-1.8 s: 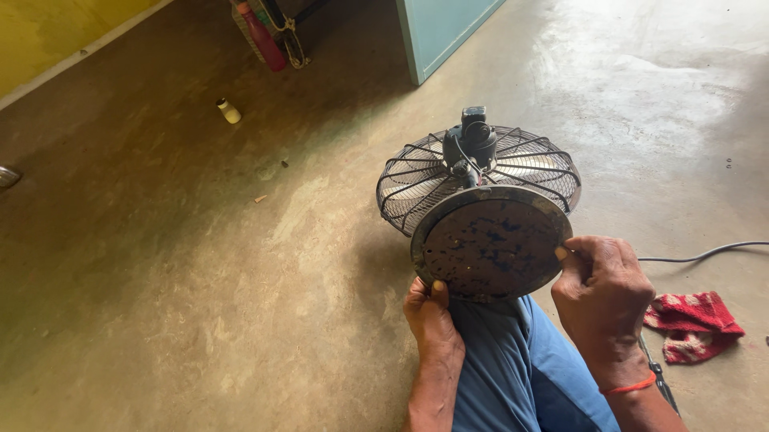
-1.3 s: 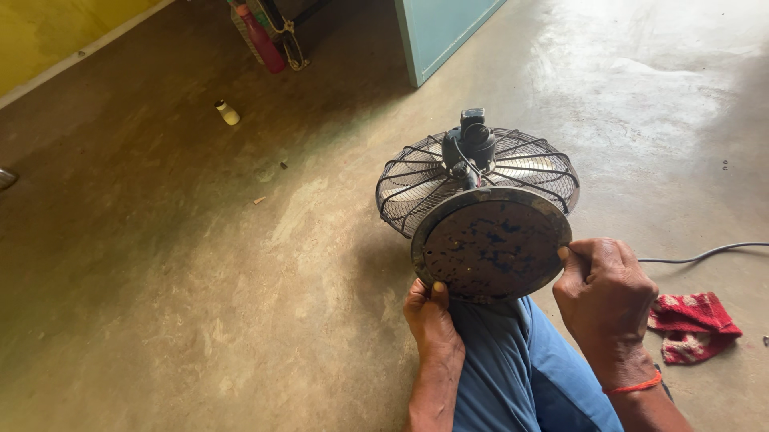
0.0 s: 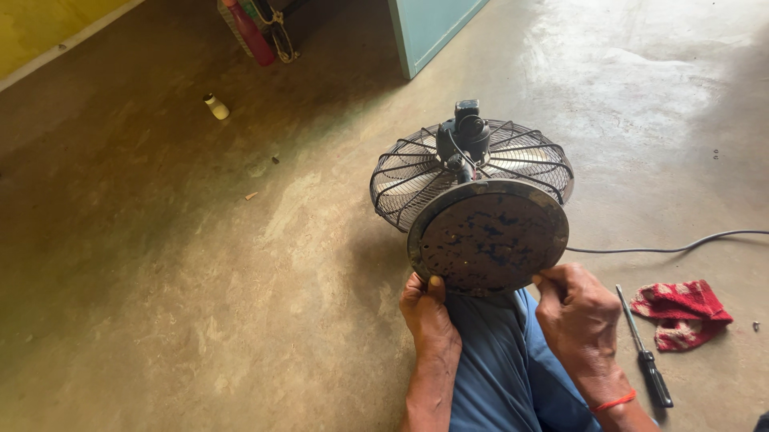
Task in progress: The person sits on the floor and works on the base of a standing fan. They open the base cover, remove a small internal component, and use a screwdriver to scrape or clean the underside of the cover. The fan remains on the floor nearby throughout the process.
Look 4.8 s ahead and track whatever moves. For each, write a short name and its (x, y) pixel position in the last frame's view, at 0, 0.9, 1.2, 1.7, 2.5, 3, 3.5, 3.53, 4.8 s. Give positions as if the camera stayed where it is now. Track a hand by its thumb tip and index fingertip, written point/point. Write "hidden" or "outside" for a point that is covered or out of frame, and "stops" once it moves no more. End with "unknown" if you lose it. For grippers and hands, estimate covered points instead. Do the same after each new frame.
right hand: (540, 272)/(546, 273) (528, 267)/(536, 267) (537, 239)/(547, 234) (528, 211)/(541, 210) (537, 211)/(540, 204) (538, 212)/(540, 202) (543, 212)/(535, 204) (542, 211)/(536, 203) (561, 243)/(563, 240)

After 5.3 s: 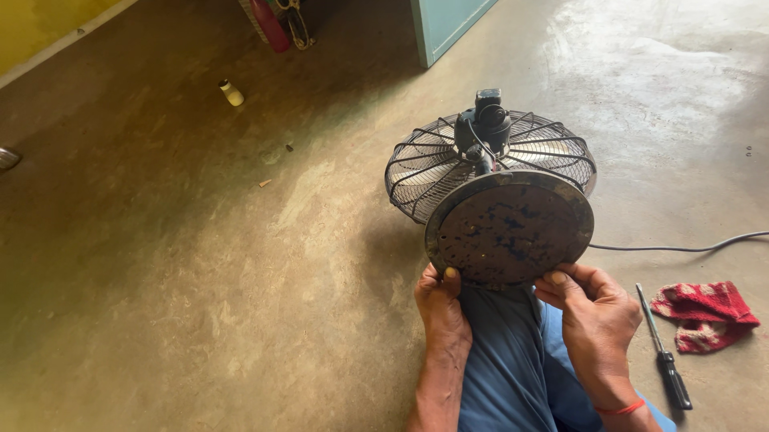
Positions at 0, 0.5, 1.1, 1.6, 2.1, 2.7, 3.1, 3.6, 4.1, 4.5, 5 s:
left hand: (459, 265)/(456, 252) (461, 267)/(459, 255) (456, 271)/(441, 262) (455, 270)/(442, 251) (459, 266)/(442, 248) (458, 261)/(429, 236) (456, 268)/(430, 251) (468, 280)/(462, 259) stops
right hand: (560, 272)/(556, 264) (560, 270)/(555, 266) (561, 275)/(555, 269) (561, 276)/(558, 269) (562, 277)/(557, 268) (563, 277)/(558, 268) (563, 279)/(557, 269) (560, 276)/(555, 268) (558, 275)/(554, 268) (565, 278)/(558, 267) (580, 259)/(580, 249)

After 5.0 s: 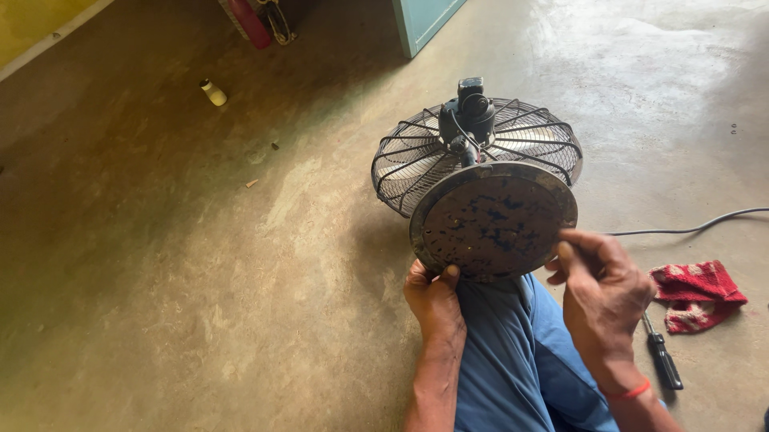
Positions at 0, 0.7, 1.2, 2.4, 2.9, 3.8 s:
right hand: (565, 246)/(564, 236) (535, 186)/(542, 188) (546, 187)/(542, 184) (526, 190)/(550, 188) (539, 194)/(545, 189) (534, 192)/(550, 186)

